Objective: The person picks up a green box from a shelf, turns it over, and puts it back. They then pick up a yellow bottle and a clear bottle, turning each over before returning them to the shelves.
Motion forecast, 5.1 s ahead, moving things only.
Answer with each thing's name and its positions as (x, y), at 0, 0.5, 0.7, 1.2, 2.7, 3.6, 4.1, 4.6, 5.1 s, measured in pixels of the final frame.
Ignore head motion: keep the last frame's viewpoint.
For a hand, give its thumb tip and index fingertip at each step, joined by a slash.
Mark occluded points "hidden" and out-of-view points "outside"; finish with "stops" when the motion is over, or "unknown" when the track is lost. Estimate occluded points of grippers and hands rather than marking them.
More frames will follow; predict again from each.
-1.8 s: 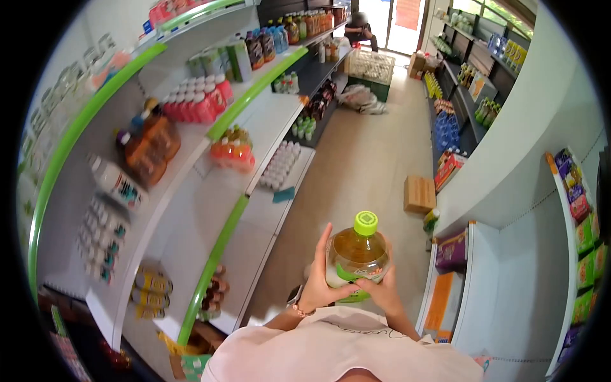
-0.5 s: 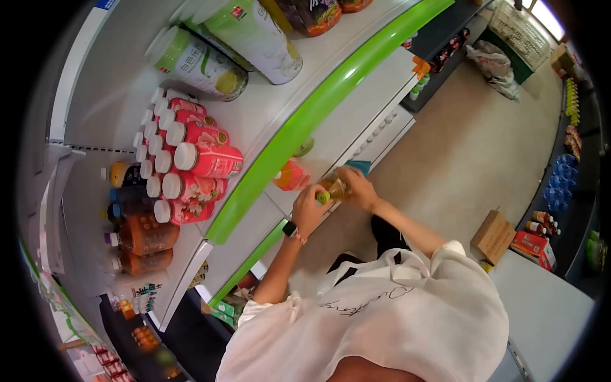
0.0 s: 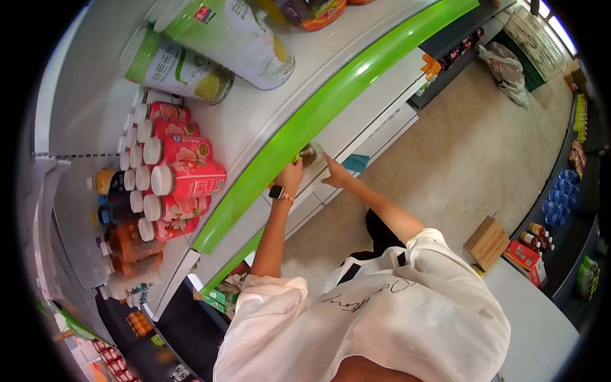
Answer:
clear glass bottle with white lid: hidden hidden hidden (71, 331) (65, 308) outside outside outside outside
left hand: (302, 161)/(291, 154) (322, 258)/(316, 248) (329, 317)/(324, 310) (301, 375)/(297, 370) (70, 326)/(64, 313) outside outside outside outside
right hand: (319, 178)/(321, 150) (356, 244)/(355, 241) (354, 281)/(354, 277) (303, 365)/(298, 359) (70, 316)/(56, 298) outside outside outside outside

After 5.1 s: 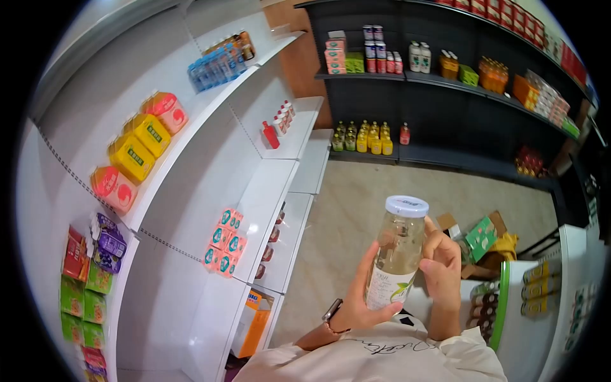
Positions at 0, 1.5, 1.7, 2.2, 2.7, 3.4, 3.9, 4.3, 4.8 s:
clear glass bottle with white lid: (396, 256) (252, 78) (233, 69) (198, 86) (183, 92) (192, 98) (192, 98) (192, 98) hidden
left hand: (398, 300)/(368, 238) (253, 82)/(239, 77) (236, 82)/(225, 72) (205, 89)/(193, 91) (194, 92)/(187, 93) (268, 76)/(255, 75) (307, 116)/(296, 117) (335, 145)/(335, 152) (387, 188)/(385, 189)
right hand: (422, 264)/(424, 255) (258, 85)/(252, 73) (237, 79)/(233, 66) (201, 94)/(196, 83) (186, 104)/(182, 92) (269, 90)/(254, 83) (308, 142)/(296, 149) (355, 173)/(355, 181) (404, 199)/(407, 202)

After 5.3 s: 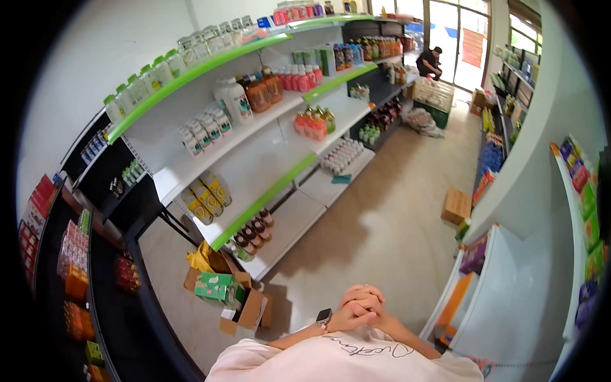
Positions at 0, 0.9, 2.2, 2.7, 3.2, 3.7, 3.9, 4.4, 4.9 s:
clear glass bottle with white lid: hidden (236, 31) (220, 38) (230, 23) (272, 109) (300, 194) (291, 226) (322, 296) outside
left hand: (377, 313)/(376, 312) (351, 183)/(354, 171) (223, 23)/(213, 23) (240, 6)/(234, 2) (273, 99)/(249, 111) (286, 201)/(283, 217) (276, 231)/(268, 249) (322, 296)/(319, 316) outside
right hand: (349, 308)/(346, 305) (330, 179)/(332, 156) (219, 41)/(224, 37) (230, 29)/(231, 18) (286, 118)/(261, 116) (319, 192)/(304, 213) (316, 225)/(297, 245) (338, 279)/(325, 303) (316, 377)/outside

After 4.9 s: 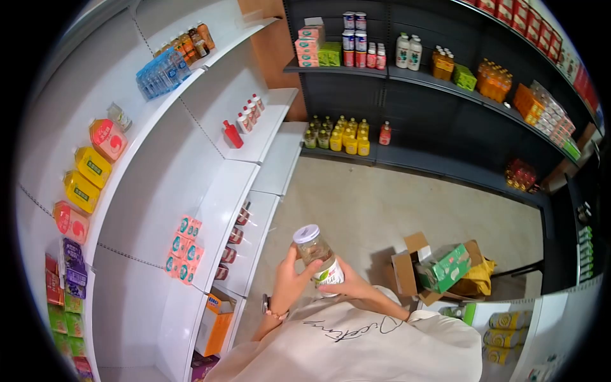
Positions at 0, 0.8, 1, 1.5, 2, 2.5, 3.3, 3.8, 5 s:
clear glass bottle with white lid: (320, 260) (268, 175) (232, 149) (169, 115) (134, 103) (123, 119) (124, 117) (133, 88) hidden
left hand: (319, 259)/(308, 240) (278, 181)/(256, 172) (244, 156)/(220, 147) (182, 121)/(159, 118) (153, 112)/(136, 110) (149, 111)/(133, 118) (152, 110)/(140, 114) (164, 113)/(152, 113) (273, 306)/(252, 307)
right hand: (319, 286)/(317, 258) (274, 198)/(278, 180) (245, 171)/(247, 155) (182, 131)/(178, 117) (141, 116)/(138, 110) (129, 126)/(127, 121) (129, 125)/(129, 119) (152, 105)/(142, 98) (287, 300)/(295, 316)

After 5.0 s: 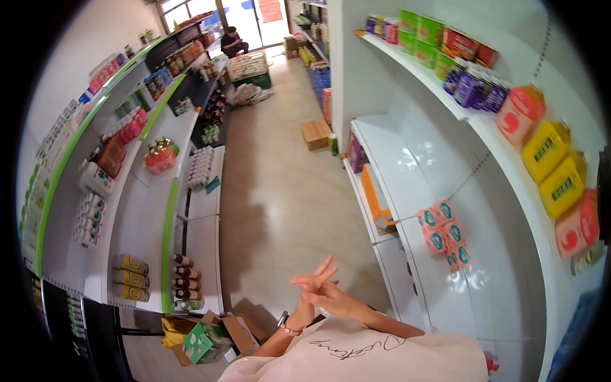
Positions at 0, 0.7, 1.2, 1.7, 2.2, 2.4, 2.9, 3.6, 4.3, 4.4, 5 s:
clear glass bottle with white lid: hidden hidden hidden hidden hidden hidden (53, 152) (56, 132) (121, 150) (129, 150) (190, 147)
left hand: (311, 283)/(337, 264) (287, 160)/(299, 154) (263, 152)/(264, 149) (188, 159)/(178, 158) (115, 166)/(104, 157) (79, 149)/(75, 137) (49, 138)/(45, 141) (53, 122)/(46, 118) (126, 137)/(116, 148) (130, 135)/(121, 148) (183, 132)/(176, 151)
right hand: (307, 293)/(296, 282) (290, 177)/(282, 184) (264, 161)/(258, 167) (187, 160)/(181, 158) (119, 147)/(112, 142) (92, 134)/(86, 129) (51, 156)/(52, 143) (56, 133)/(55, 117) (137, 145)/(117, 158) (147, 143)/(128, 161) (200, 140)/(188, 170)

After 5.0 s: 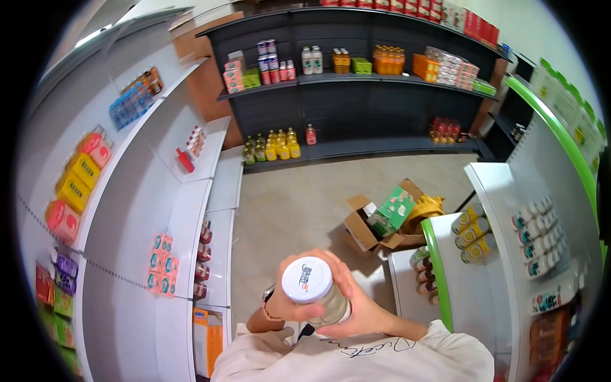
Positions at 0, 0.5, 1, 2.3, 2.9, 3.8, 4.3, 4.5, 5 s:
clear glass bottle with white lid: (316, 291) (273, 205) (250, 152) (118, 118) (111, 127) stops
left hand: (322, 309)/(337, 274) (278, 202)/(280, 183) (243, 147)/(242, 143) (128, 130)/(119, 126) (128, 131)/(115, 133) (130, 135)/(116, 135) stops
right hand: (318, 326)/(324, 262) (273, 237)/(271, 201) (250, 173)/(245, 154) (118, 121)/(116, 117) (113, 130)/(110, 127) (119, 133)/(120, 132) stops

